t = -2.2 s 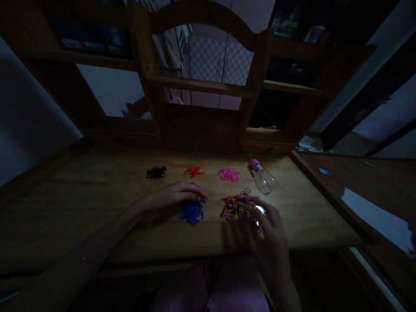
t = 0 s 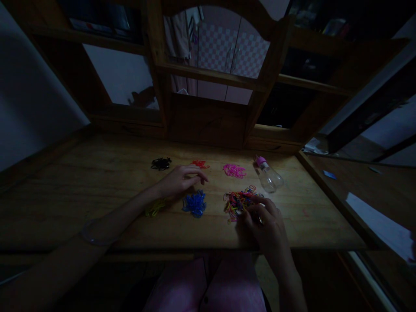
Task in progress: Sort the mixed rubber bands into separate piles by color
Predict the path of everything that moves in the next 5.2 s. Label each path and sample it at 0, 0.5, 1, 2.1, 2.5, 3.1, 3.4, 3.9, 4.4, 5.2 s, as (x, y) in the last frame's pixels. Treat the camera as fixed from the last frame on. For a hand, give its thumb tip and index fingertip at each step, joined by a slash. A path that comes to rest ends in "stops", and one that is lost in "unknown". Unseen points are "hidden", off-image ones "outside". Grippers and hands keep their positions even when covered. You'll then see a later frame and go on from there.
yellow rubber band: hidden hidden (241, 199) (253, 197) (248, 192) (166, 197) hidden hidden hidden hidden
left hand: (201, 178)/(207, 183) (201, 179)/(207, 183) (201, 178)/(207, 183) (200, 178)/(207, 182) (183, 154)/(190, 155) (170, 146)/(176, 145) (177, 152)/(181, 155) (178, 157)/(179, 161) stops
right hand: (248, 212)/(248, 211) (255, 211)/(254, 210) (248, 206)/(246, 201) (257, 200)/(257, 196) (249, 195)/(246, 193) (168, 199)/(167, 192) (249, 193)/(244, 186) (245, 196)/(234, 188) (246, 194)/(241, 194) (244, 205)/(241, 203)

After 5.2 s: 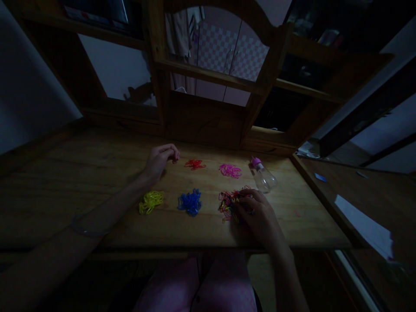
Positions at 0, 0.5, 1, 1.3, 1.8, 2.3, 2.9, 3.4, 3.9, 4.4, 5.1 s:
yellow rubber band: hidden hidden hidden (235, 202) (232, 198) (153, 197) hidden hidden hidden hidden hidden
black rubber band: hidden hidden hidden hidden hidden hidden hidden hidden hidden (226, 197) (242, 192)
right hand: (239, 204)/(236, 203) (246, 201)/(243, 200) (239, 204)/(232, 198) (240, 203)/(236, 201) (233, 199)/(230, 194) (158, 210)/(150, 207) (252, 208)/(249, 204) (249, 200)/(245, 198) (248, 194)/(244, 193) (231, 198)/(230, 199) (244, 192)/(242, 195)

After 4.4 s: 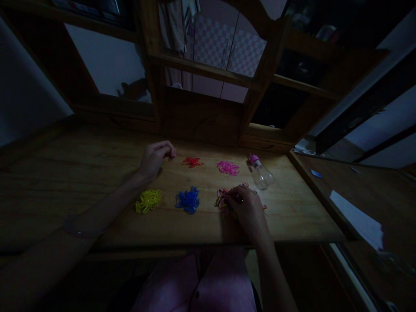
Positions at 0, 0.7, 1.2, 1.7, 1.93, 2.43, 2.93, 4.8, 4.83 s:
black rubber band: (224, 194) (240, 189) (240, 188) (239, 190) (232, 182) (153, 156) hidden hidden hidden
red rubber band: hidden (226, 235) (226, 235) (226, 235) (226, 235) (226, 235) (226, 235) (239, 179) (239, 180)
left hand: (171, 152)/(173, 156) (172, 153)/(174, 156) (171, 152)/(173, 156) (170, 151)/(172, 155) (153, 141)/(154, 144) (129, 136)/(132, 138) (183, 166)/(193, 168) (242, 184)/(240, 183) (243, 184)/(241, 182)
right hand: (229, 195)/(228, 196) (241, 189)/(240, 192) (241, 190)/(240, 186) (244, 193)/(241, 188) (235, 183)/(232, 178) (154, 153)/(155, 154) (243, 137)/(239, 146) (251, 161)/(248, 165) (251, 161)/(248, 165)

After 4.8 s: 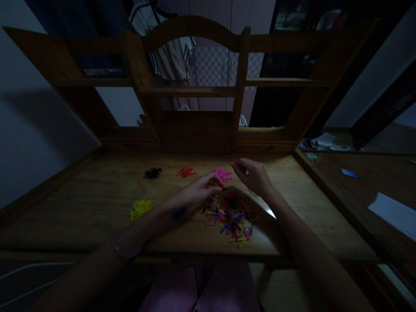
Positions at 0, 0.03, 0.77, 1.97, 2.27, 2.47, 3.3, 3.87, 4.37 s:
red rubber band: (222, 185) (222, 186) (203, 179) hidden hidden hidden hidden hidden hidden
left hand: (224, 190)/(224, 189) (224, 190)/(225, 188) (201, 173)/(205, 174) (204, 208)/(208, 202) (205, 212)/(208, 208) (206, 217)/(211, 211) (228, 214)/(230, 216) (220, 201)/(225, 199) (216, 192)/(219, 191)
right hand: (234, 166)/(234, 170) (234, 166)/(234, 170) (229, 167)/(230, 179) (230, 188)/(229, 191) (228, 193)/(226, 193) (228, 191)/(226, 193) (230, 168)/(229, 167) (230, 170)/(229, 166) (227, 173)/(225, 172)

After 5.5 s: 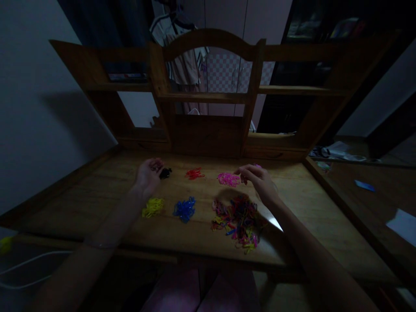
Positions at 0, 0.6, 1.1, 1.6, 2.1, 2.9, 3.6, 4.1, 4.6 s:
black rubber band: (160, 171) (156, 187) (156, 187) (156, 187) (156, 187) (156, 187) (159, 183) (161, 181) hidden
pink rubber band: hidden hidden hidden (216, 202) (223, 200) (226, 180) hidden hidden hidden
left hand: (154, 161)/(158, 160) (196, 191)/(201, 189) (214, 202)/(222, 202) (216, 201)/(217, 202) (224, 205)/(227, 207) (225, 184)/(226, 183) (192, 180)/(187, 183) (168, 175)/(166, 180) (166, 189)/(165, 194)
right hand: (242, 168)/(237, 174) (244, 167)/(240, 175) (242, 170)/(238, 176) (240, 171)/(237, 178) (239, 173)/(237, 180) (245, 167)/(241, 175) (235, 179)/(234, 181) (217, 204)/(216, 203) (227, 188)/(226, 190)

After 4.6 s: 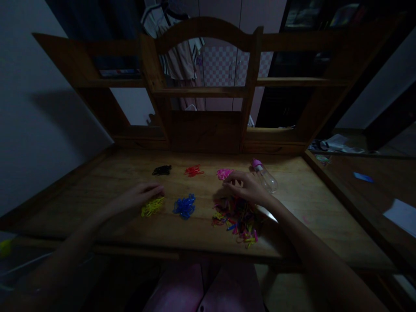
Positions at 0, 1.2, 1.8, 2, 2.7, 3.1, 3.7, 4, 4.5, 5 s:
small tangle of rubber bands: hidden hidden hidden hidden (232, 207) (233, 203) (236, 200) (235, 199) (230, 200) (230, 201)
left hand: (165, 188)/(164, 192) (232, 228)/(238, 232) unknown
right hand: (227, 185)/(225, 186) (237, 169)/(236, 173) (236, 174)/(234, 178) (237, 193)/(235, 190) (239, 202)/(235, 198) (237, 195)/(236, 194) (236, 191)/(236, 195) (236, 195)/(233, 197) (240, 200)/(232, 200) (238, 202)/(230, 199)

